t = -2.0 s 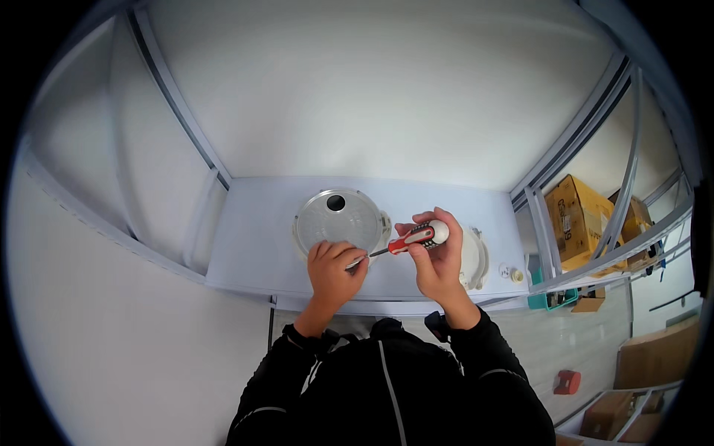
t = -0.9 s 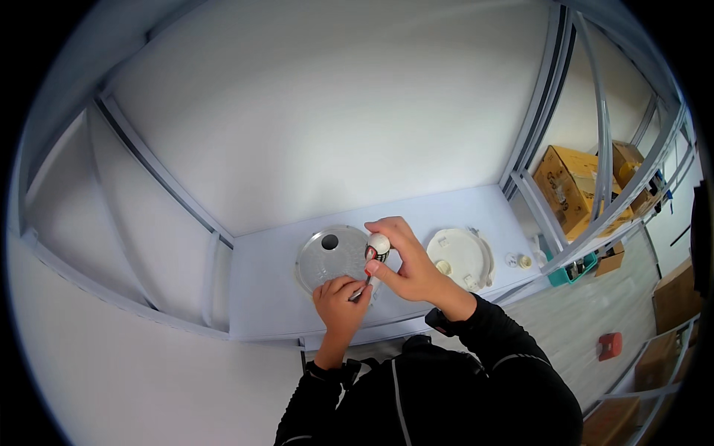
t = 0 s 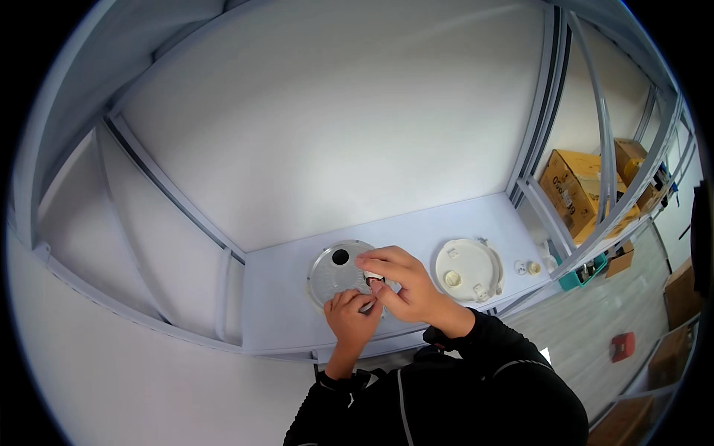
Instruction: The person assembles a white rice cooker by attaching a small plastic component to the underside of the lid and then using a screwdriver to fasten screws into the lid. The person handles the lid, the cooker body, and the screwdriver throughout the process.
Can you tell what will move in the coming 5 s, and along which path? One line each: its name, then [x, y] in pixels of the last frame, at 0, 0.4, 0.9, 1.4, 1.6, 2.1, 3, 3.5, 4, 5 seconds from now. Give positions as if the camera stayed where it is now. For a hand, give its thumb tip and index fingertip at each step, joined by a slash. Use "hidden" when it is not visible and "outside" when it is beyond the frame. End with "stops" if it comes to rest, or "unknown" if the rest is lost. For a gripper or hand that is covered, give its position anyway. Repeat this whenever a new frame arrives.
screwdriver with stars-and-stripes handle: [374, 279] [374, 278] [375, 275] [376, 274] [375, 278] [370, 279] [366, 275] [370, 264] [383, 253] [390, 253]
right hand: [369, 284]/[359, 260] [371, 282]/[359, 255] [367, 284]/[359, 251] [371, 283]/[364, 256] [370, 285]/[364, 256] [369, 287]/[361, 258] [368, 285]/[354, 255] [374, 272]/[362, 238] [382, 261]/[376, 226] [392, 260]/[393, 222]

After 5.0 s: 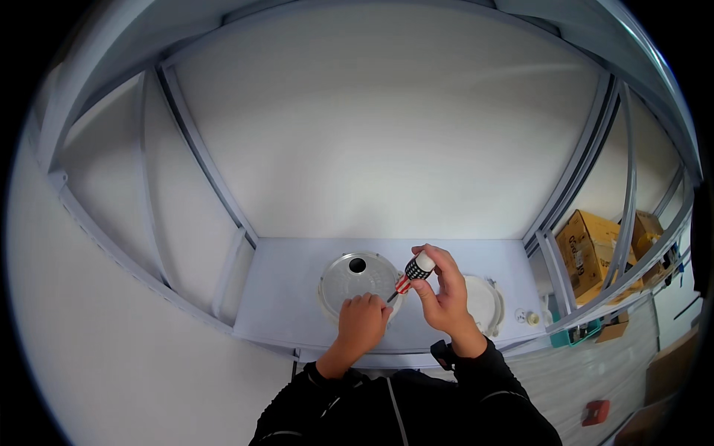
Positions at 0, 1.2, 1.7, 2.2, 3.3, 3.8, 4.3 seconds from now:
screwdriver with stars-and-stripes handle: [412, 275] [411, 285] [413, 295] [410, 296] stops
white rice cooker with round metal lid: [359, 287] [360, 289] [373, 290] stops
left hand: [387, 312]/[380, 311] [355, 325]/[346, 317] [392, 324]/[385, 319] [393, 324]/[386, 320] [394, 324]/[387, 320] [386, 327]/[386, 320] [387, 326]/[385, 320]
right hand: [412, 282]/[422, 247] [408, 295]/[435, 247] [413, 300]/[423, 265] [408, 302]/[418, 268] [406, 305]/[418, 269] [407, 303]/[413, 265] [407, 301]/[410, 270]

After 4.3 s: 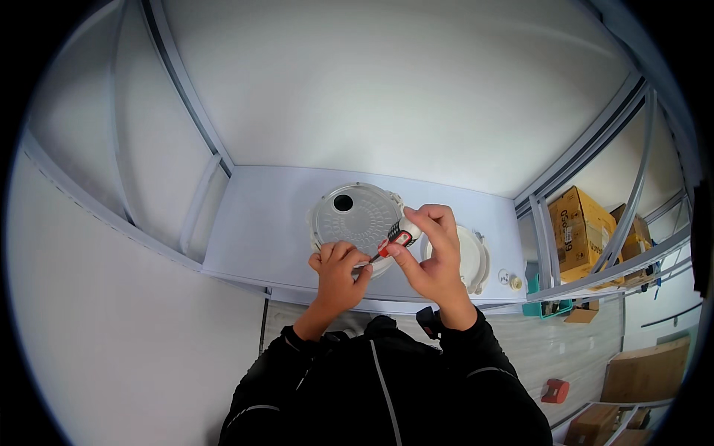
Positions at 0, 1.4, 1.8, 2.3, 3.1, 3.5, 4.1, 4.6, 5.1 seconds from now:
screwdriver with stars-and-stripes handle: [397, 239] [398, 237] [397, 236] [395, 231] [396, 233] [395, 236] [426, 225] [434, 226] [435, 233]
left hand: [368, 269]/[366, 262] [369, 269]/[365, 262] [369, 268]/[365, 261] [369, 267]/[367, 261] [370, 266]/[366, 261] [370, 266]/[365, 262] [365, 265]/[363, 251] [334, 264]/[324, 233] [388, 265]/[367, 250]
right hand: [397, 244]/[405, 209] [400, 244]/[405, 209] [397, 243]/[408, 201] [393, 239]/[405, 197] [388, 237]/[396, 194] [390, 242]/[397, 200] [421, 233]/[447, 192] [430, 232]/[470, 190] [430, 241]/[468, 198]

